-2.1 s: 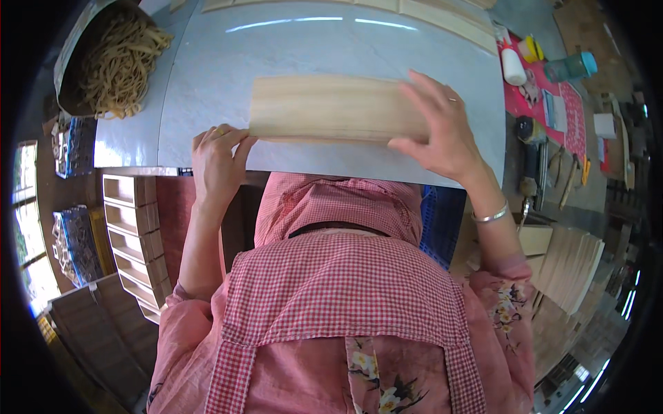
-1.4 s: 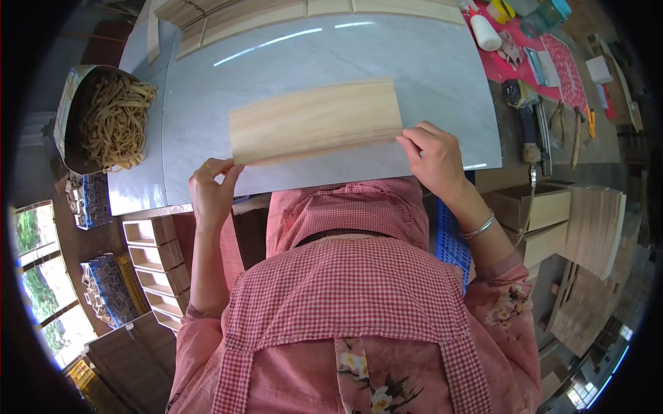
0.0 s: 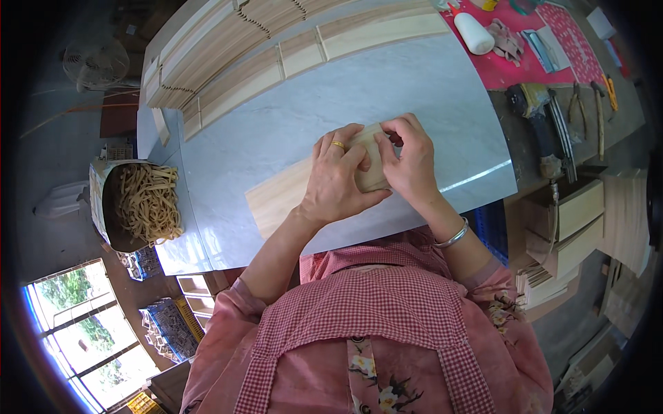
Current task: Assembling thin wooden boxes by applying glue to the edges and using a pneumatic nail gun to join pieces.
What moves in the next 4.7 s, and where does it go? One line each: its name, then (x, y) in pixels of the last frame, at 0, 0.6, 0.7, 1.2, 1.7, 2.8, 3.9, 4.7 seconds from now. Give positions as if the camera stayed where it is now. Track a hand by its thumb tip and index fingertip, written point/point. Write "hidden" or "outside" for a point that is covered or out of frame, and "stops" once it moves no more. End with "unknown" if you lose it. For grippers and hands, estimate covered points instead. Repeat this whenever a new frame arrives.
wooden box with base panel: (316, 184) (316, 185) (321, 184) (321, 183) (323, 183) (333, 176) stops
yellow pneumatic nail gun: (537, 114) (537, 114) (537, 114) (537, 114) (538, 107) (476, 193) (463, 174) (458, 162)
left hand: (382, 188)/(361, 170) (383, 188)/(365, 170) (382, 187)/(364, 167) (384, 183)/(362, 166) (386, 181)/(365, 168) (394, 171)/(381, 144) stops
right hand: (381, 140)/(383, 131) (388, 144)/(385, 132) (398, 155)/(395, 143) (412, 178)/(416, 184) (546, 141)/(561, 128) (457, 227)/(468, 221) (439, 208)/(449, 204) (440, 197)/(453, 208)

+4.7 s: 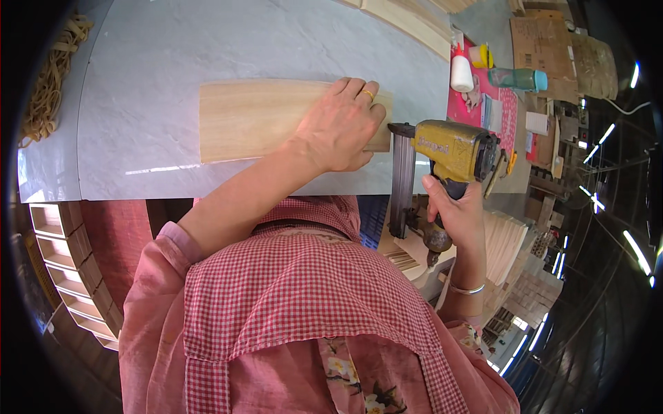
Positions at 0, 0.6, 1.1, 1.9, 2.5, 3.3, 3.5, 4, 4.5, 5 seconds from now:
wooden box with base panel: (294, 118) (294, 122) (292, 120) (339, 96) (342, 96) (331, 95) (329, 93) stops
yellow pneumatic nail gun: (445, 160) (449, 120) (448, 116) (442, 165) (434, 153) (370, 167) (365, 165) (361, 163) (365, 166) (379, 161)
left hand: (365, 140)/(368, 112) (362, 145)/(366, 110) (363, 150)/(366, 109) (287, 116)/(287, 86) (289, 119)/(286, 98) (277, 132)/(275, 96) (278, 132)/(275, 93) (281, 133)/(274, 95) (280, 132)/(273, 95) (284, 135)/(271, 97)
right hand: (427, 180)/(430, 191) (432, 142)/(438, 159) (434, 141)/(439, 158) (424, 186)/(426, 191) (417, 176)/(422, 183) (357, 200)/(361, 175) (349, 199)/(353, 171) (344, 197)/(354, 182) (346, 202)/(357, 181) (353, 198)/(365, 182)

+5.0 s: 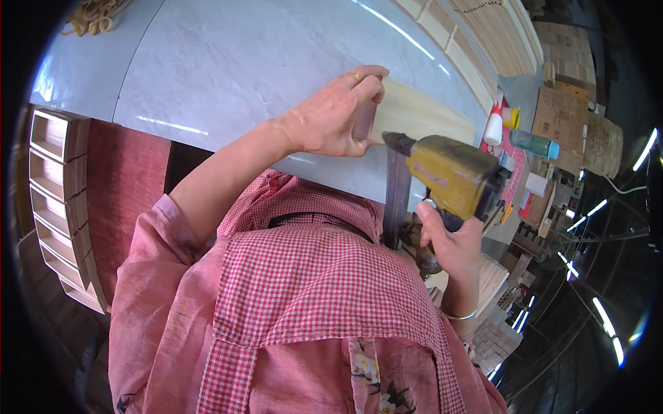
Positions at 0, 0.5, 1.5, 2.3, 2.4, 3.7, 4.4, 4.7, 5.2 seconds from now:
wooden box with base panel: (416, 116) (405, 105) (401, 116) (416, 126) (417, 126) (417, 113) (281, 66) (66, 171) (88, 300)
yellow pneumatic nail gun: (451, 184) (443, 150) (462, 102) (500, 134) (500, 134) (492, 188) (469, 185) hidden hidden
left hand: (364, 137)/(371, 101) (371, 136)/(350, 104) (367, 138)/(343, 111) (404, 146)/(417, 116) (404, 147)/(417, 116) (408, 112)/(389, 88) (239, 113)/(228, 108) (97, 211)/(89, 195) (109, 310)/(107, 308)
right hand: (421, 208)/(430, 197) (426, 174)/(425, 178) (440, 139)/(447, 145) (476, 154)/(476, 170) (476, 154)/(476, 170) (469, 204)/(486, 193) (465, 193)/(479, 188) (458, 136)/(481, 125) (404, 56)/(421, 33)

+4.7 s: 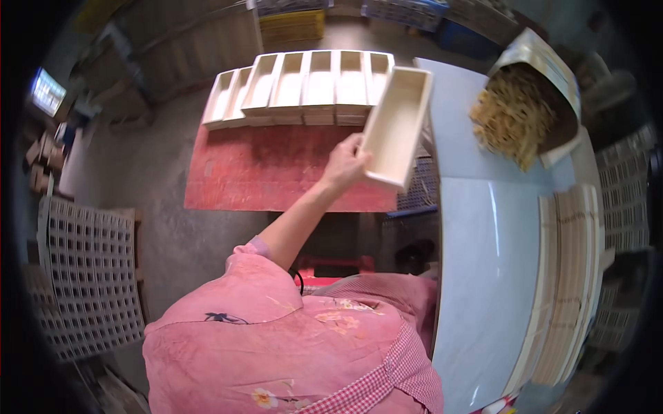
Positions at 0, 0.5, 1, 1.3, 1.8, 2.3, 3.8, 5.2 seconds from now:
wooden box with base panel: (397, 126) (222, 107) (238, 87) (239, 86) (240, 91) (228, 86) hidden hidden
folding wooden frame strip: (546, 290) (546, 290) (546, 290) (546, 290) (546, 290) (546, 290) (521, 316) (487, 312)
left hand: (367, 158)/(371, 146) (212, 133)/(211, 130) (226, 103)/(226, 101) (239, 103)/(239, 107) (247, 111)/(246, 115) (244, 94)/(239, 86) (502, 227)/(508, 229) (473, 270)/(495, 252)
right hand: (471, 397)/(489, 402) (504, 324)/(523, 320) (510, 286)/(526, 277) (504, 261)/(517, 251) (484, 224)/(494, 213) (486, 362)/(499, 361) (491, 369)/(497, 365) (468, 326)/(473, 330)

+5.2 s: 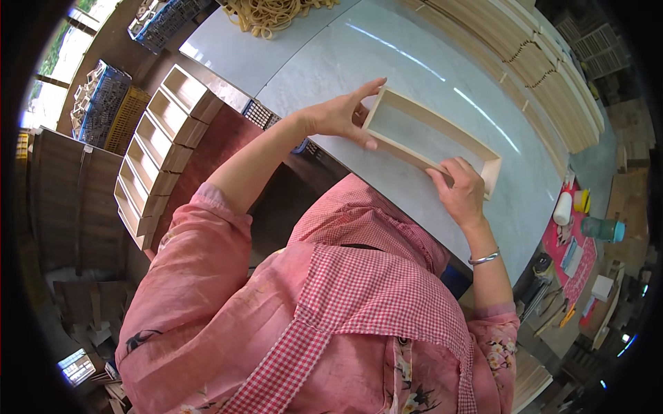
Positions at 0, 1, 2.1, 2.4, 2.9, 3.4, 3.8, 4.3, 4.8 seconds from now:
folding wooden frame strip: (432, 143) (432, 139) (415, 138) (416, 140) (425, 138) (433, 141) (437, 149) stops
tan rubber band: hidden hidden outside outside (393, 68) (386, 118) (414, 135) (424, 172) (421, 168)
left hand: (375, 124)/(382, 87) (365, 144)/(395, 101) (364, 156)/(402, 117) (360, 159)/(400, 119) (371, 151)/(388, 93) (368, 151)/(386, 96) (370, 146)/(385, 94) (358, 144)/(376, 92) (361, 131)/(371, 114)
right hand: (433, 172)/(442, 171) (374, 140)/(380, 133) (343, 8)/(338, 4) (332, 14)/(335, 15) (412, 76)/(412, 78) (392, 130)/(400, 134) (399, 188)/(398, 177) (491, 198)/(499, 176) (486, 201)/(493, 178)

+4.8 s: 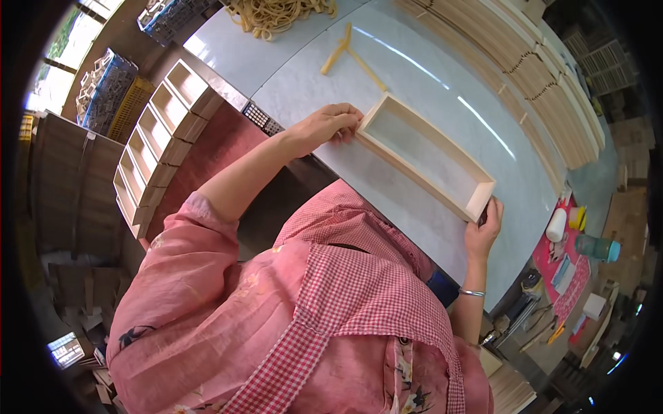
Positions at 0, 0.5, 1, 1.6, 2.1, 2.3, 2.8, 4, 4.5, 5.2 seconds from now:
tan rubber band: (338, 50) (338, 50) (338, 50) (345, 37) hidden hidden hidden hidden hidden hidden
pinkish wiping rag: (556, 250) (556, 250) (556, 250) (555, 259) (587, 208) (500, 95) (359, 11) (300, 75) (413, 227) (566, 260)
left hand: (351, 138)/(364, 122) (359, 127)/(360, 123) (342, 126)/(348, 120) (335, 63)/(346, 49) (271, 22)/(271, 13) (268, 30)/(262, 12) (284, 32)/(267, 14) (268, 30)/(263, 26) (256, 25)/(253, 25) (328, 77)/(329, 82)
right hand: (476, 214)/(485, 192) (477, 213)/(487, 196) (478, 208)/(486, 193) (552, 252)/(559, 245) (581, 218)/(589, 210) (510, 121)/(510, 88) (367, 23)/(369, 11) (301, 83)/(296, 84) (403, 233)/(411, 225) (558, 266)/(565, 261)

